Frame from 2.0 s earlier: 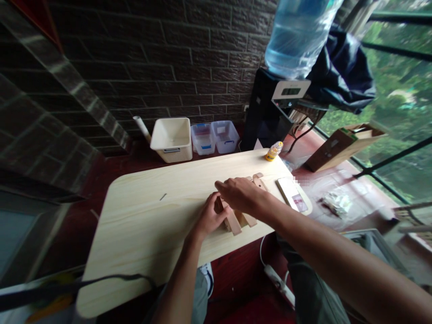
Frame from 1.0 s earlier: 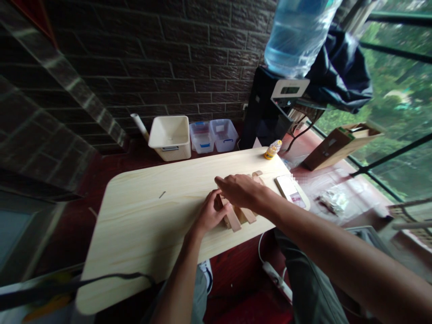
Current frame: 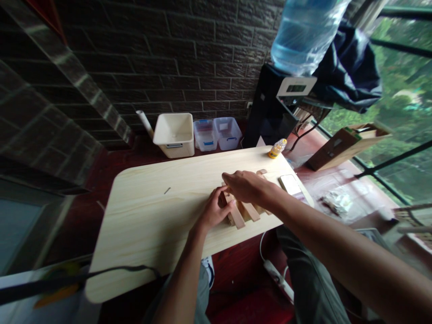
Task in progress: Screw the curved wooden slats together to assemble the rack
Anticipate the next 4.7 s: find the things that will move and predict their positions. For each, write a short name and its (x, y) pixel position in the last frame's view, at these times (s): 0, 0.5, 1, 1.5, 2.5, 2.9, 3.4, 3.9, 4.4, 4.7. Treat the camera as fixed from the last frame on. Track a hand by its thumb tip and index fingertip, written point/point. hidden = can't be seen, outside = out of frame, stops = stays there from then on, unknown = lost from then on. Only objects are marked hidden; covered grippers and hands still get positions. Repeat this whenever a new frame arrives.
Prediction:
yellow and black screwdriver: hidden hidden hidden (228, 187) (235, 190) (232, 191) (230, 191) (228, 189) (236, 181) (291, 170)
right hand: (234, 188)/(229, 184) (232, 188)/(230, 185) (231, 187)/(231, 184) (227, 190)/(230, 185) (239, 190)/(235, 190) (236, 189)/(232, 192) (236, 189)/(232, 192) (230, 188)/(233, 189) (236, 183)/(237, 181) (293, 177)/(301, 171)

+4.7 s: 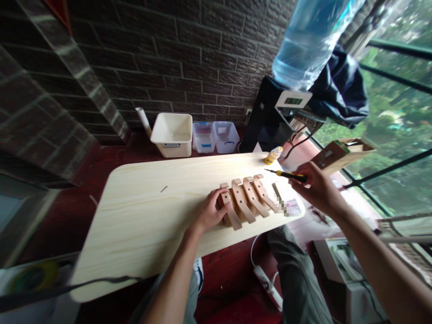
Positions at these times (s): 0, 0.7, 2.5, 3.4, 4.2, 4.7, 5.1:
yellow and black screwdriver: (287, 175) (264, 192) stops
wooden rack with curved slats: (247, 200) (246, 200) (240, 204) (242, 205) (237, 203) stops
left hand: (229, 204)/(228, 192) (231, 202)/(227, 192) (202, 216)/(202, 210) (216, 230)/(218, 224) unknown
right hand: (288, 182)/(295, 176) (267, 196)/(268, 192) (270, 214)/(267, 206) (269, 229)/(267, 218) (260, 221)/(259, 201) (259, 220)/(258, 197) (260, 218)/(258, 196)

